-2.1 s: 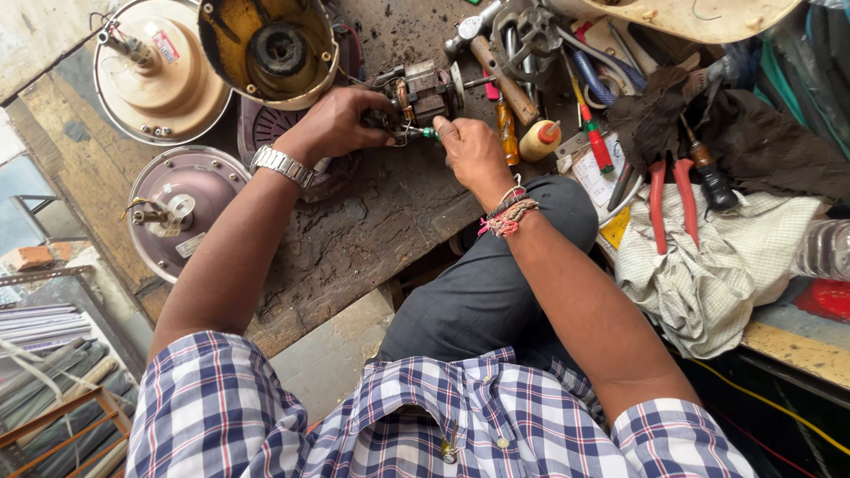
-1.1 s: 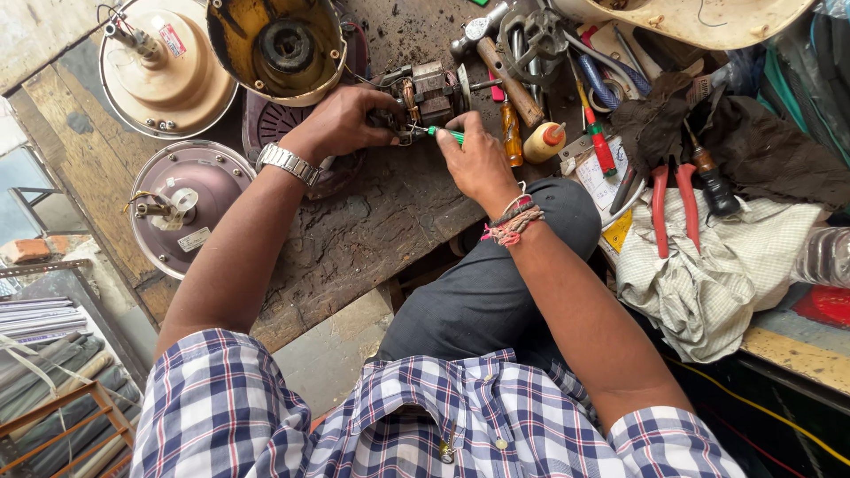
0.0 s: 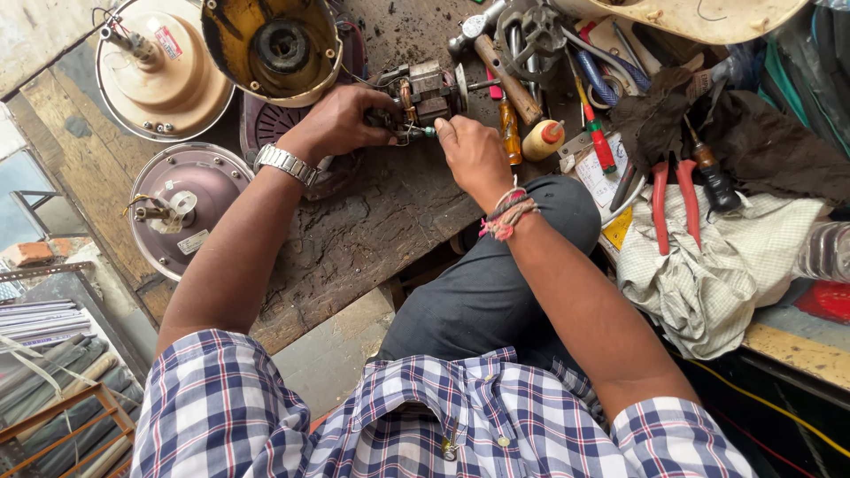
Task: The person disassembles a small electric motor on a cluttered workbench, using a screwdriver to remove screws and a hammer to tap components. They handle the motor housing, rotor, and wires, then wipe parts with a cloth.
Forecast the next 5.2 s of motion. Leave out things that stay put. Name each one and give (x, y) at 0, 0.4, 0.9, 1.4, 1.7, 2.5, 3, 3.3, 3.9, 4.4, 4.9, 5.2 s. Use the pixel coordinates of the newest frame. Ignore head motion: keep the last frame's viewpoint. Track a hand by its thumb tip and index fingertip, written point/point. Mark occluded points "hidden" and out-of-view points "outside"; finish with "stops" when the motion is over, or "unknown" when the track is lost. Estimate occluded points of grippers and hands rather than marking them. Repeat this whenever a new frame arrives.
green-handled screwdriver: (429, 131) (431, 130) (427, 130) (431, 132) (429, 138) (433, 137) (424, 136) (419, 139) (423, 138) (454, 125) (484, 80) (451, 91)
left hand: (390, 142)/(399, 114) (392, 145)/(400, 111) (393, 145)/(401, 111) (393, 144)/(400, 110) (391, 145)/(401, 115) (389, 145)/(399, 109) (389, 146)/(398, 111) (389, 146)/(396, 116) (389, 148)/(401, 116) (375, 122)/(374, 100) (399, 128)/(384, 102) (401, 133)/(387, 99)
right hand: (437, 122)/(453, 145) (440, 124)/(446, 134) (435, 124)/(448, 138) (434, 130)/(443, 130) (435, 122)/(446, 151) (429, 138)/(448, 135) (427, 135)/(445, 146) (424, 136)/(443, 150) (430, 128)/(433, 157) (452, 121)/(463, 122) (493, 83)/(496, 85) (460, 88)/(468, 90)

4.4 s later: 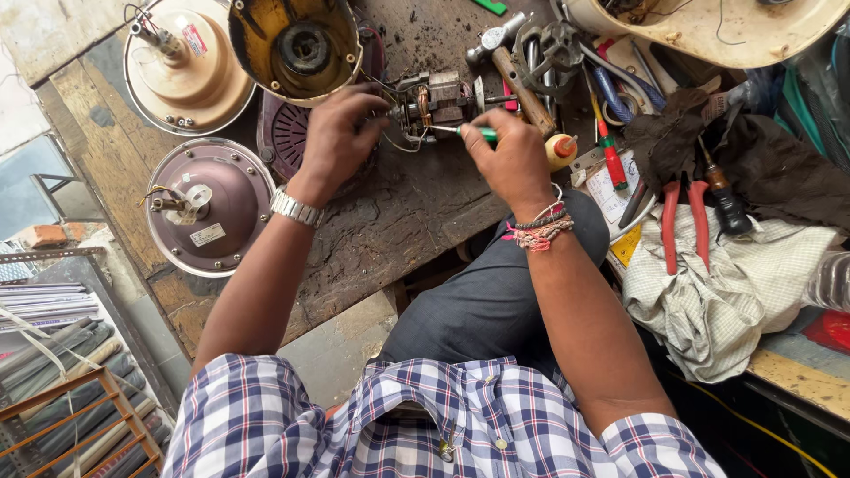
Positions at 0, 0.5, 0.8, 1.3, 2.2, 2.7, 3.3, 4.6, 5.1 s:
small electric motor: (442, 102) (442, 107) (435, 105) (439, 105) (439, 108) (438, 106) (442, 103) (447, 149) (449, 151)
green-handled screwdriver: (465, 130) (494, 87) (461, 98) (459, 104) (476, 91) (477, 89) (481, 82) (489, 119) (487, 120)
left hand: (387, 126)/(387, 105) (410, 133)/(396, 107) (412, 137)/(399, 104) (396, 143)/(401, 103) (359, 132)/(348, 141) (390, 124)/(382, 94) (401, 128)/(367, 85) (408, 171)/(396, 131) (405, 156)/(412, 136)
right hand: (463, 127)/(474, 128) (504, 90)/(507, 92) (471, 94)/(480, 97) (471, 99)/(473, 107) (488, 85)/(491, 98) (488, 81)/(492, 97) (491, 74)/(495, 91) (496, 109)/(502, 122) (492, 110)/(497, 125)

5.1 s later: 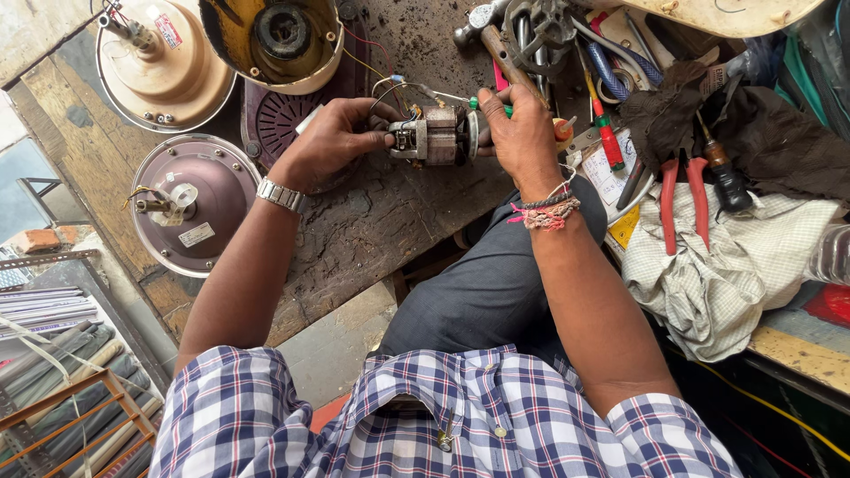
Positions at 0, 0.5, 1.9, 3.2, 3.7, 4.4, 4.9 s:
small electric motor: (437, 135) (438, 133) (430, 78) stops
green-handled screwdriver: (475, 102) (477, 98) (474, 53) hidden (457, 153) stops
cream plastic appliance housing: (711, 11) (711, 11) (711, 11) (711, 11) (711, 11) outside outside
left hand: (393, 142)/(399, 121) (395, 138)/(398, 117) (389, 83)/(382, 62) (224, 112)/(284, 90) (387, 143)/(354, 108) (427, 184)/(401, 147) (427, 182)/(400, 148)
right hand: (481, 92)/(487, 108) (482, 90)/(488, 104) (492, 50)/(485, 67) (365, 163)/(355, 108) (490, 89)/(497, 61) (615, 56)/(617, 22) (614, 60)/(622, 24)

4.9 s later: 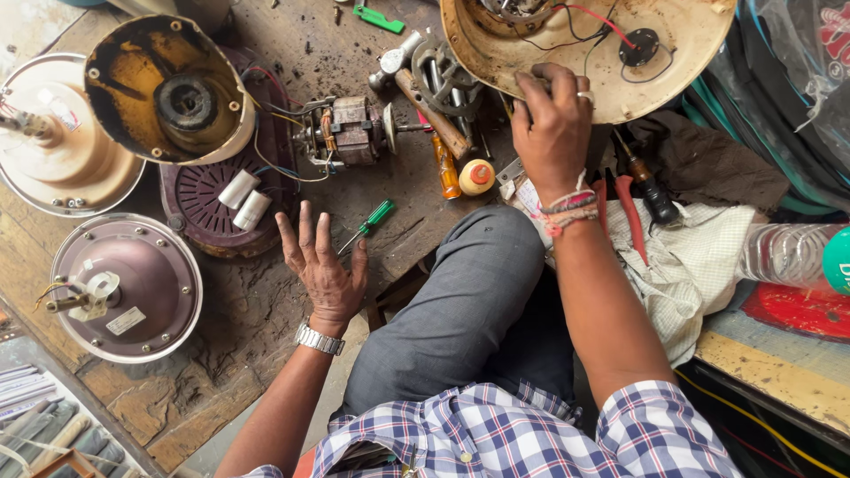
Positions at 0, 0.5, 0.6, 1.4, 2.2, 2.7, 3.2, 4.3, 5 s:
green-handled screwdriver: (368, 224) (368, 224) (363, 222) (342, 212) (563, 150) (549, 175) stops
small oil bottle with orange cap: (477, 177) (477, 177) (477, 177) (477, 177) (477, 177) (477, 177) (477, 177) (477, 177) (539, 137)
left hand: (361, 240)/(324, 214) (361, 247)/(324, 225) (355, 248)/(326, 222) (349, 242)/(311, 221) (349, 248)/(307, 225) (346, 248)/(307, 225) (349, 258)/(306, 233) (360, 250)/(323, 225) (354, 253)/(321, 227)
right hand: (520, 105)/(519, 73) (313, 249)/(297, 227) (349, 232)/(340, 223) (373, 211)/(373, 205) (595, 159)/(620, 132) (572, 262)/(582, 232) (553, 242)/(557, 207) (560, 160)/(569, 98) (529, 155)/(560, 122)

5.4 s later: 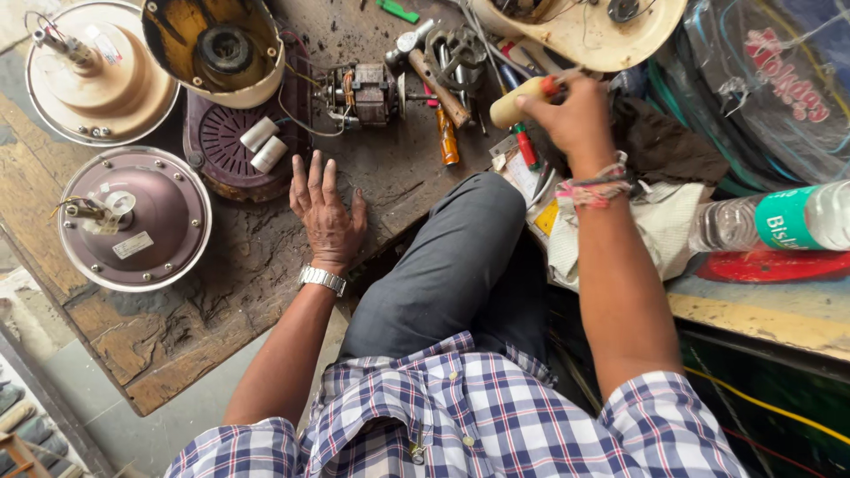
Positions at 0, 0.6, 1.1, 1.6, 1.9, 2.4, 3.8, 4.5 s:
small electric motor: (368, 94) (368, 94) (367, 101) (375, 89) (357, 120) (341, 161) (345, 161) (345, 151)
small oil bottle with orange cap: (523, 101) (508, 110) (502, 115) stops
wooden-handled ball-peen hammer: (432, 80) (432, 80) (432, 80) (432, 80) (432, 80) (432, 80) (357, 66) (388, 46)
left hand: (355, 192)/(330, 159) (359, 192)/(326, 162) (367, 151)/(307, 102) (396, 116)/(330, 26) (371, 154)/(313, 61) (365, 199)/(299, 143) (367, 195)/(299, 146) (366, 184)/(291, 129)
right hand: (522, 99)/(545, 82) (472, 121)/(500, 75) (387, 136)/(407, 58) (396, 139)/(419, 61) (385, 170)/(396, 97) (371, 197)/(370, 152) (380, 120)/(363, 100) (409, 100)/(406, 88)

